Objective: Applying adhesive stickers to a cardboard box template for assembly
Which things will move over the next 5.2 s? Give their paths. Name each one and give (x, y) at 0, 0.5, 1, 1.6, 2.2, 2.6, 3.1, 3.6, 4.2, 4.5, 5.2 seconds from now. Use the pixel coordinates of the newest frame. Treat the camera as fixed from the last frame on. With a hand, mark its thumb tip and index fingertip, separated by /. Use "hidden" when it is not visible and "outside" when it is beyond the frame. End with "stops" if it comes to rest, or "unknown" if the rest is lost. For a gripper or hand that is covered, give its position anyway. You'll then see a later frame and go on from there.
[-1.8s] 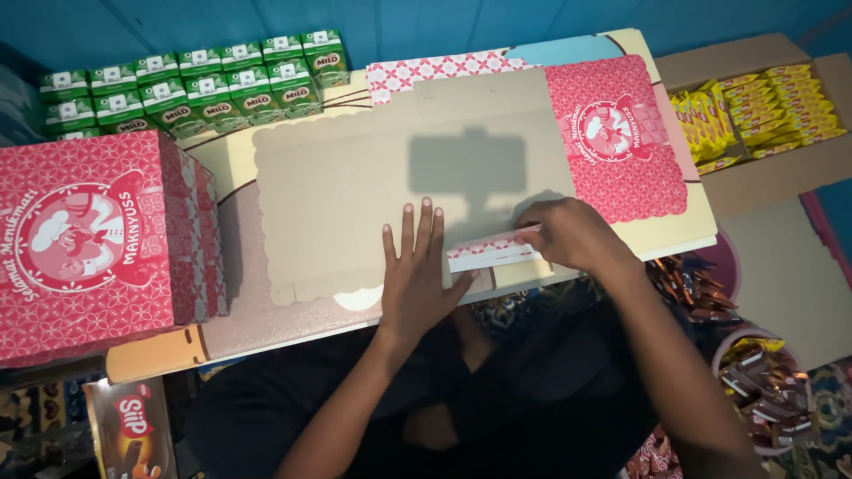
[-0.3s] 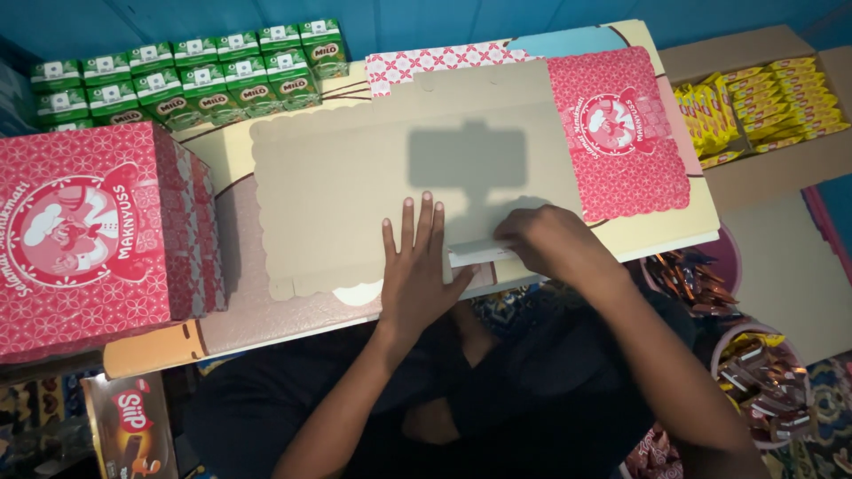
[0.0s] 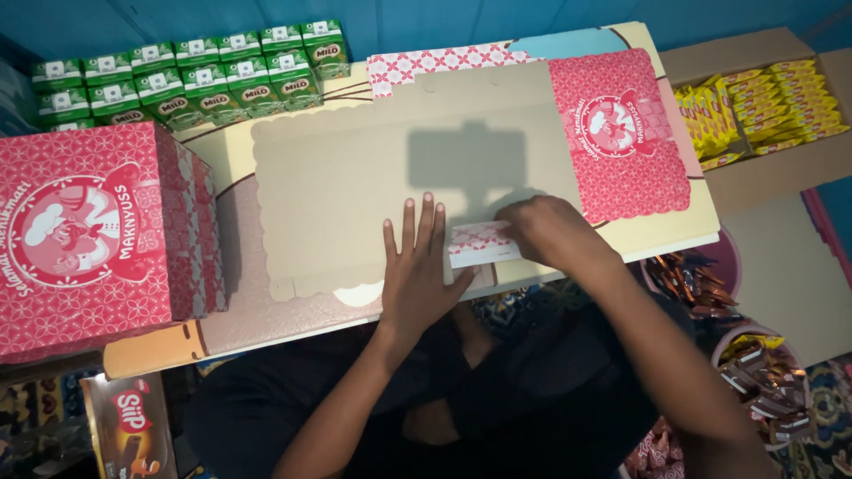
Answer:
flat cardboard box template: (419, 182) (419, 181) (419, 183) (419, 183) (421, 179) (434, 172) (452, 173) (440, 171) (410, 179) stops
left hand: (475, 271)/(440, 205) (477, 269)/(442, 205) (474, 271)/(441, 207) (473, 269)/(442, 206) (474, 279)/(444, 207) (468, 283)/(446, 206) (494, 273)/(452, 208) (486, 276)/(447, 207) (471, 276)/(439, 205) (475, 274)/(439, 207) (473, 269)/(439, 207)
right hand: (507, 234)/(501, 226) (501, 245)/(490, 234) (488, 234)/(481, 228) (479, 238)/(479, 241) (523, 249)/(521, 240) (547, 262)/(546, 250) (649, 251)/(644, 240) (549, 283)/(542, 231) (538, 255)/(522, 234) (526, 228)/(521, 219) (506, 238)/(496, 231)

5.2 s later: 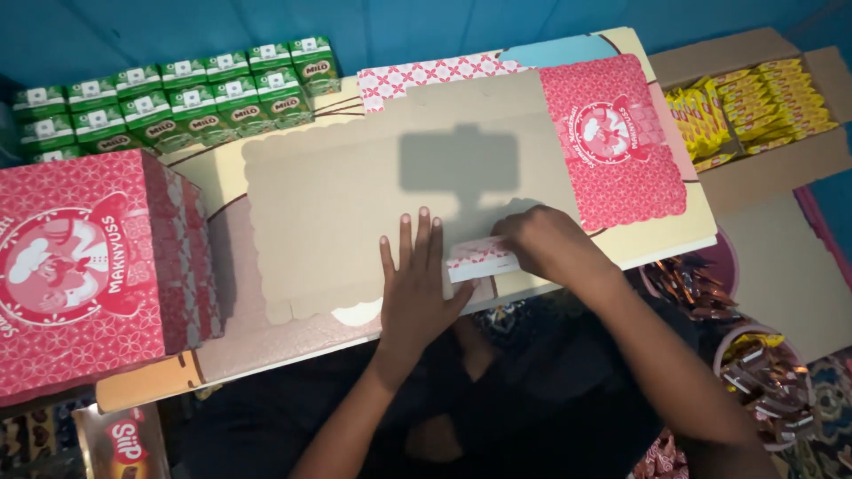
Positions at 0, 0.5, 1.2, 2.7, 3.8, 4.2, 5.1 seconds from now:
right hand: (506, 250)/(496, 242) (499, 267)/(485, 251) (474, 266)/(467, 257) (505, 258)/(495, 248) (524, 242)/(519, 233) (532, 250)/(524, 240) (542, 261)/(529, 243)

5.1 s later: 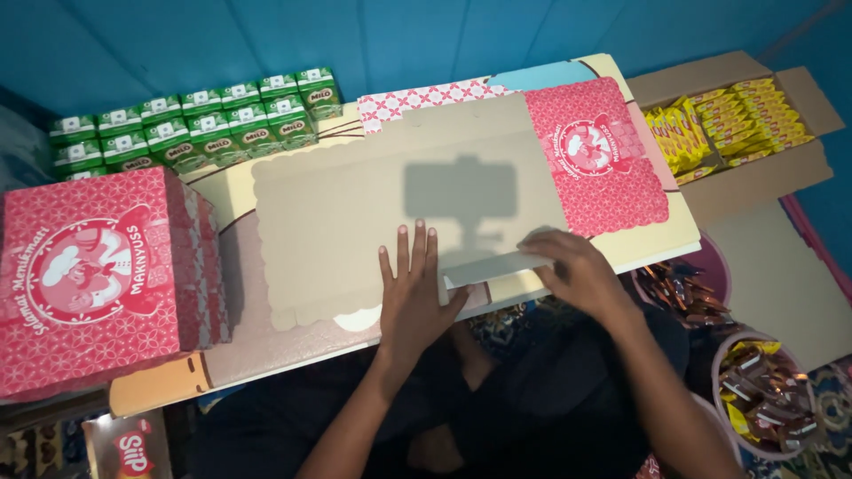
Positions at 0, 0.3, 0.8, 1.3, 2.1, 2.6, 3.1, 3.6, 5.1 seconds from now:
left hand: (469, 289)/(431, 230) (468, 293)/(431, 232) (472, 291)/(431, 234) (473, 289)/(434, 231) (473, 290)/(433, 231) (473, 290)/(433, 232) (448, 316)/(425, 229) (430, 316)/(411, 265) (412, 280)/(400, 259)
right hand: (532, 267)/(519, 250) (558, 303)/(582, 282) (469, 367)/(491, 361) (487, 374)/(507, 370) (479, 404)/(500, 385) (463, 385)/(512, 325) (491, 368)/(502, 361) (473, 361)/(464, 357) (433, 263)/(431, 254)

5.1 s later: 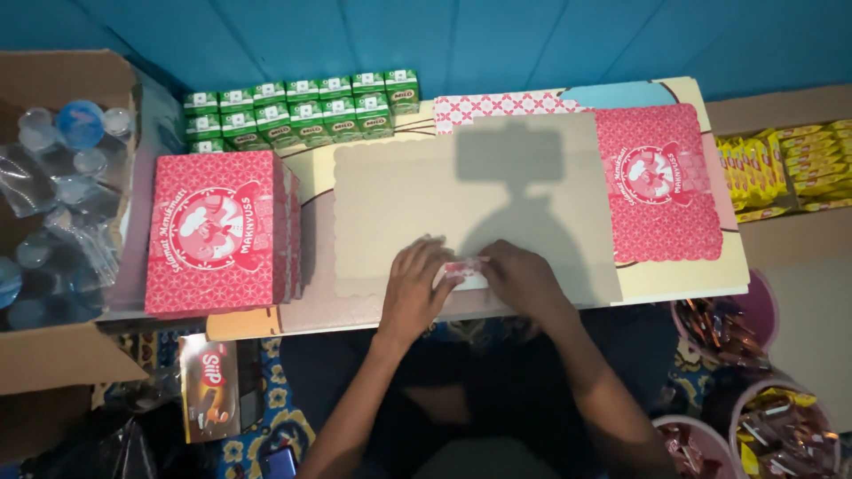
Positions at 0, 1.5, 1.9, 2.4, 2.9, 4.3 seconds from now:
left hand: (460, 278)/(453, 258) (445, 277)/(434, 236) (444, 277)/(433, 236) (444, 277)/(433, 236) (445, 279)/(434, 237) (469, 271)/(476, 261)
right hand: (480, 264)/(480, 254) (459, 266)/(457, 267) (466, 266)/(457, 258) (463, 266)/(457, 257) (462, 268)/(459, 260) (531, 311)/(532, 276)

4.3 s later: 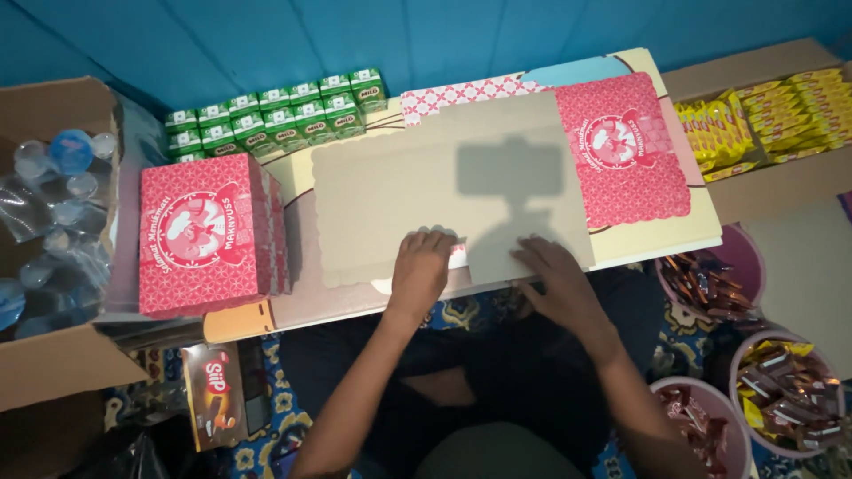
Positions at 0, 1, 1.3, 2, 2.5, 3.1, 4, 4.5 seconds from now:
left hand: (449, 253)/(455, 243) (447, 248)/(452, 241) (450, 257)/(455, 252) (455, 252)/(453, 246) (453, 252)/(452, 249) (452, 253)/(453, 252) (442, 267)/(412, 221) (445, 271)/(412, 224)
right hand: (515, 286)/(511, 252) (513, 282)/(511, 253) (514, 284)/(511, 254) (514, 284)/(511, 254) (513, 282)/(511, 254) (513, 283)/(511, 254) (511, 286)/(509, 253) (457, 277)/(456, 249)

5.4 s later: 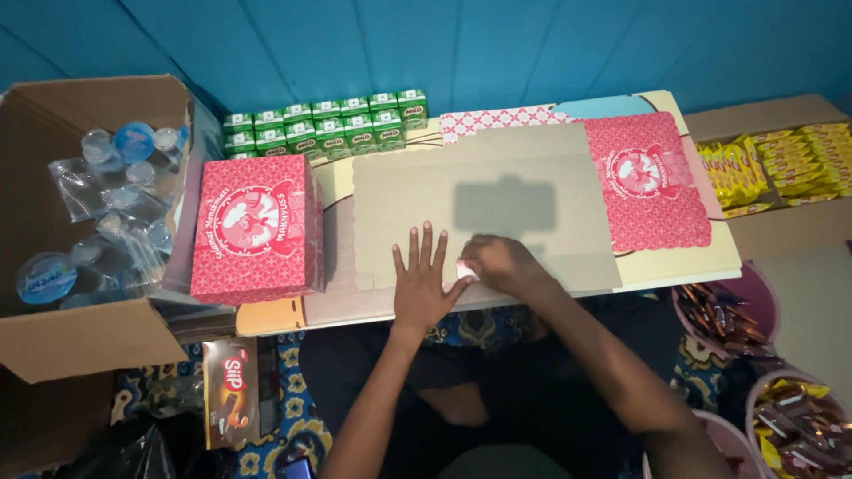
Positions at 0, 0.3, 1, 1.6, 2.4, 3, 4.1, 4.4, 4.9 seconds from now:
left hand: (475, 279)/(445, 230) (472, 281)/(445, 231) (475, 280)/(445, 231) (475, 279)/(445, 230) (475, 279)/(445, 230) (476, 277)/(447, 230) (489, 293)/(493, 269) stops
right hand: (466, 267)/(466, 264) (462, 266)/(464, 260) (460, 264)/(466, 262) (476, 263)/(475, 258) (482, 257)/(483, 256) (517, 281)/(517, 252) (681, 421)/(724, 408) (656, 437)/(701, 424) (649, 455)/(646, 438)

